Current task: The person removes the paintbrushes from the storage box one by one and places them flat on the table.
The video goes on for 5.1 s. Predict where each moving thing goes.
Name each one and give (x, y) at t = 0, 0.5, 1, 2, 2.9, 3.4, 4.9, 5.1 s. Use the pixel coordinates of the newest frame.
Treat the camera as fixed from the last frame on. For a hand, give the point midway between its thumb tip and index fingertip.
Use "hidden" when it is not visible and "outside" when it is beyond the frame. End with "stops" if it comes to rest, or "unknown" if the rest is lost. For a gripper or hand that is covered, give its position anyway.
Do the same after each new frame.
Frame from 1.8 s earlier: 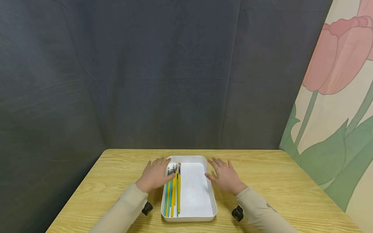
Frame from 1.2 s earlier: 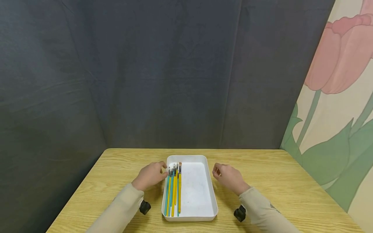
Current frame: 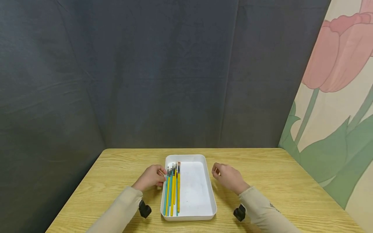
yellow wide flat paintbrush: (178, 187) (178, 187) (178, 187) (178, 187) (180, 187) (182, 182) (216, 178) (216, 180)
right hand: (217, 174) (209, 168) (194, 164) (182, 179) (181, 181) (185, 175) (218, 170) (218, 174)

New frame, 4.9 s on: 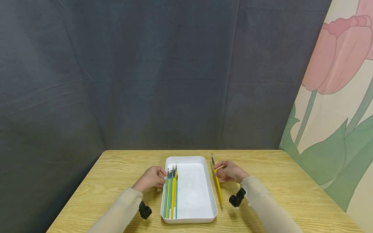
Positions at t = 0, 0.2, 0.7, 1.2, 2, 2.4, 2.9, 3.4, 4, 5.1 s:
right hand: (219, 172) (219, 175) (218, 177) (217, 178) (217, 178) (217, 178) (218, 176) (216, 168) (199, 166) (180, 186)

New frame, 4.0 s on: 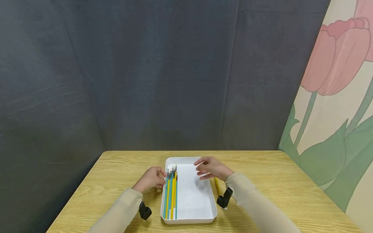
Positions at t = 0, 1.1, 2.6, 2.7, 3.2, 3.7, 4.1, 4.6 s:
thin teal paintbrush: (177, 195) (177, 195) (180, 197) (180, 196) (182, 196) (188, 179) (200, 170) (215, 174)
right hand: (200, 167) (181, 187) (181, 188) (181, 188) (183, 186) (190, 168) (201, 160) (217, 163)

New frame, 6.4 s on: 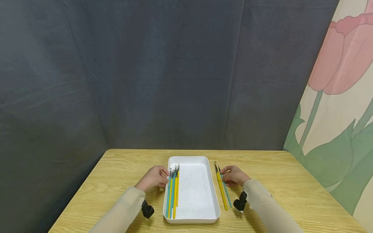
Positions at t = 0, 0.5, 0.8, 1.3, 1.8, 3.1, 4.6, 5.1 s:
right hand: (225, 177) (226, 177) (226, 177) (227, 167) (218, 159) (184, 173) (183, 181) (183, 181)

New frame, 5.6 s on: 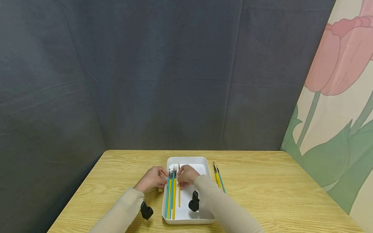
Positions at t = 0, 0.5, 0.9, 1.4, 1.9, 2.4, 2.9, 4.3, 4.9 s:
thin yellow paintbrush: (180, 185) (181, 175) (196, 167) (215, 166) (223, 175) (226, 182) (226, 184) stops
right hand: (182, 180) (185, 169) (199, 161) (217, 161) (226, 169) (229, 176) (228, 179) stops

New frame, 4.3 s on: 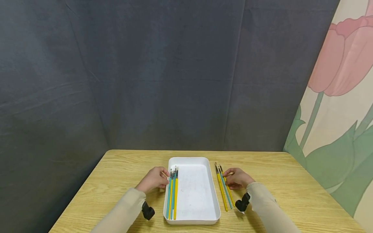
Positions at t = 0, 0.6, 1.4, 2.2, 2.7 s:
thin yellow paintbrush: (227, 185) (228, 186) (225, 176) stops
right hand: (228, 180) (228, 180) (216, 166) (187, 173) (181, 184)

